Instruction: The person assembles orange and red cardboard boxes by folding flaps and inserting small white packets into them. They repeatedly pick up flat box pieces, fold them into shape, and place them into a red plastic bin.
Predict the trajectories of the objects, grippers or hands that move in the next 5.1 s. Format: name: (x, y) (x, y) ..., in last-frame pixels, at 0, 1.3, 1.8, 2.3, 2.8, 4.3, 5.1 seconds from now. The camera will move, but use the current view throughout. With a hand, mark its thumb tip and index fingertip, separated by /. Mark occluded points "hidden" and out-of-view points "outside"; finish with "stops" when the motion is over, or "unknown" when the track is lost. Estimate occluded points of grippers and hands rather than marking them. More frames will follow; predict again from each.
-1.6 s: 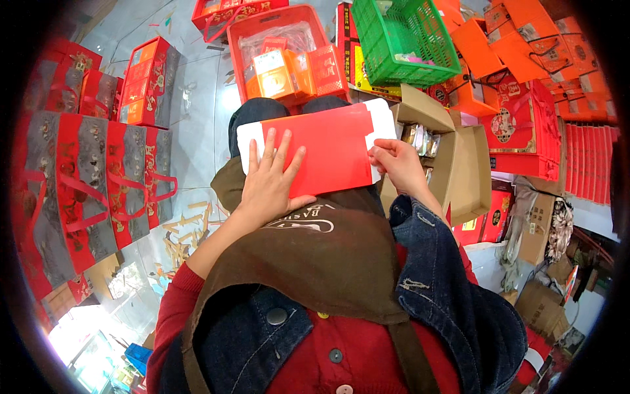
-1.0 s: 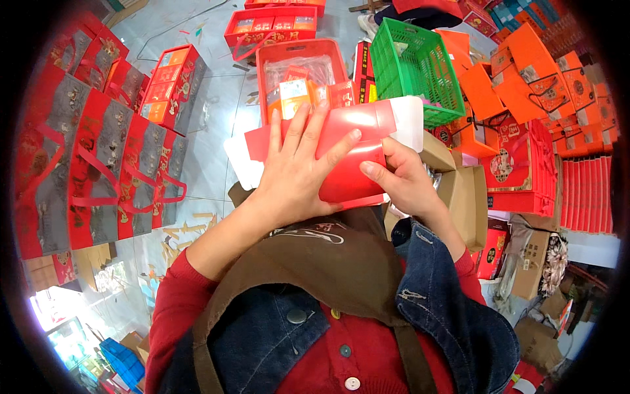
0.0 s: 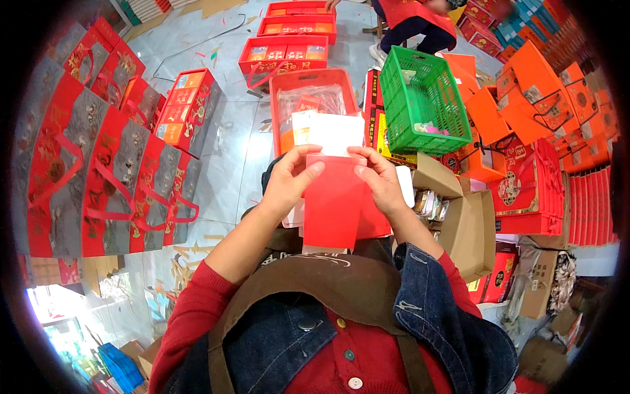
red cardboard box: (333, 197) (335, 203) (330, 205) (323, 163) (325, 194) (314, 184) (316, 195)
small white packet: hidden hidden hidden hidden (420, 229) (413, 176) (387, 199)
left hand: (321, 167)/(320, 148) (334, 170)/(326, 140) (316, 160)/(317, 153) (273, 148)/(272, 142) (285, 205)/(286, 189) (276, 204)/(284, 193) (278, 211)/(285, 198)
right hand: (353, 173)/(349, 148) (347, 158)/(337, 145) (361, 167)/(356, 156) (362, 179)/(361, 155) (443, 205)/(441, 205) (426, 195)/(449, 171) (394, 198)/(391, 177)

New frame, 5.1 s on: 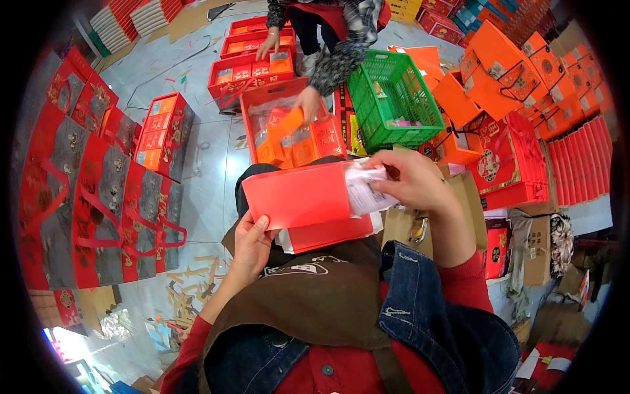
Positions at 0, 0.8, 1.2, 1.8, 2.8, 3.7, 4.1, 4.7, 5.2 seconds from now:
red cardboard box: (298, 195) (316, 210) (331, 223) (336, 216) (335, 216) (336, 217) (336, 219) (334, 224) (349, 180)
left hand: (264, 215)/(269, 203) (262, 204)/(253, 170) (298, 194)/(306, 178) (315, 184)/(308, 166) (316, 187)/(315, 165) (313, 188)/(317, 178) (312, 189)/(317, 180) (309, 192)/(314, 185) (288, 155)/(296, 153)
right hand: (374, 184)/(368, 165) (334, 205)/(345, 158) (343, 193)/(333, 171) (346, 167)/(336, 164) (341, 167)/(331, 163) (348, 170)/(339, 167) (350, 171)/(350, 173) (358, 186)/(354, 180) (335, 181)/(331, 154)

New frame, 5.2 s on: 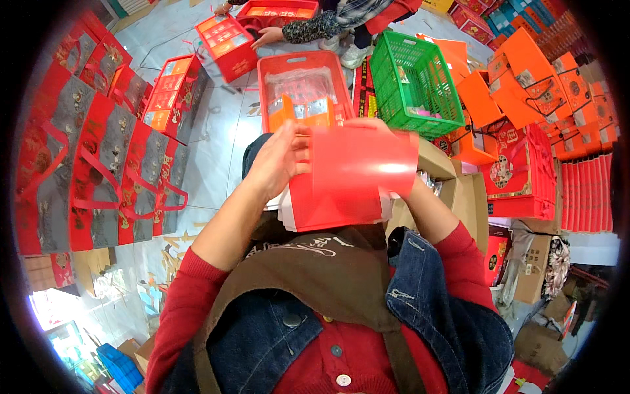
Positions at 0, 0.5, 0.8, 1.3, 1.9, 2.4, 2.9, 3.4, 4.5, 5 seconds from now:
red cardboard box: (362, 163) (333, 89) (300, 88) (298, 119) (275, 27) (275, 27) (275, 27) (275, 27) hidden hidden
red cardboard box: (333, 202) (333, 202) (333, 202) (333, 202) (333, 202) (325, 178) (315, 170) (325, 148) (315, 169) (322, 175)
left hand: (302, 128)/(310, 127) (310, 113)/(314, 111) (297, 102)/(293, 102) (285, 122)/(282, 123) (346, 217)/(361, 144) (338, 224)/(340, 155) (336, 213)/(325, 136) (331, 174)/(277, 105) (314, 159)/(295, 119) (319, 161)/(305, 122)
right hand: (349, 162)/(347, 133) (375, 120)/(368, 117) (427, 146)/(420, 144) (408, 198)/(408, 197) (416, 174)/(419, 171) (367, 182)/(371, 173) (349, 176)/(354, 169) (347, 132)/(378, 96) (341, 145)/(347, 114) (343, 147)/(343, 123)

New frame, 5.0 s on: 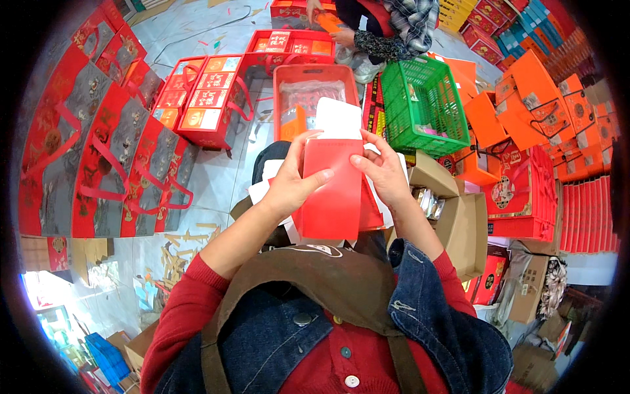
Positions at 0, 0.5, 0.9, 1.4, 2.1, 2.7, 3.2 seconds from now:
red cardboard box: (332, 185) (333, 181) (335, 184) (341, 184) (345, 188) (342, 195) (346, 202)
left hand: (332, 172)/(321, 133) (323, 143)/(325, 134) (326, 141)/(330, 132) (330, 137)/(330, 125) (341, 150)/(340, 120) (347, 164)/(336, 120) unknown
right hand: (355, 160)/(356, 136) (359, 150)/(365, 128) (362, 146)/(358, 126) (377, 126)/(357, 128) (353, 138)/(348, 127) (349, 143)/(345, 134) (349, 153)/(353, 150)

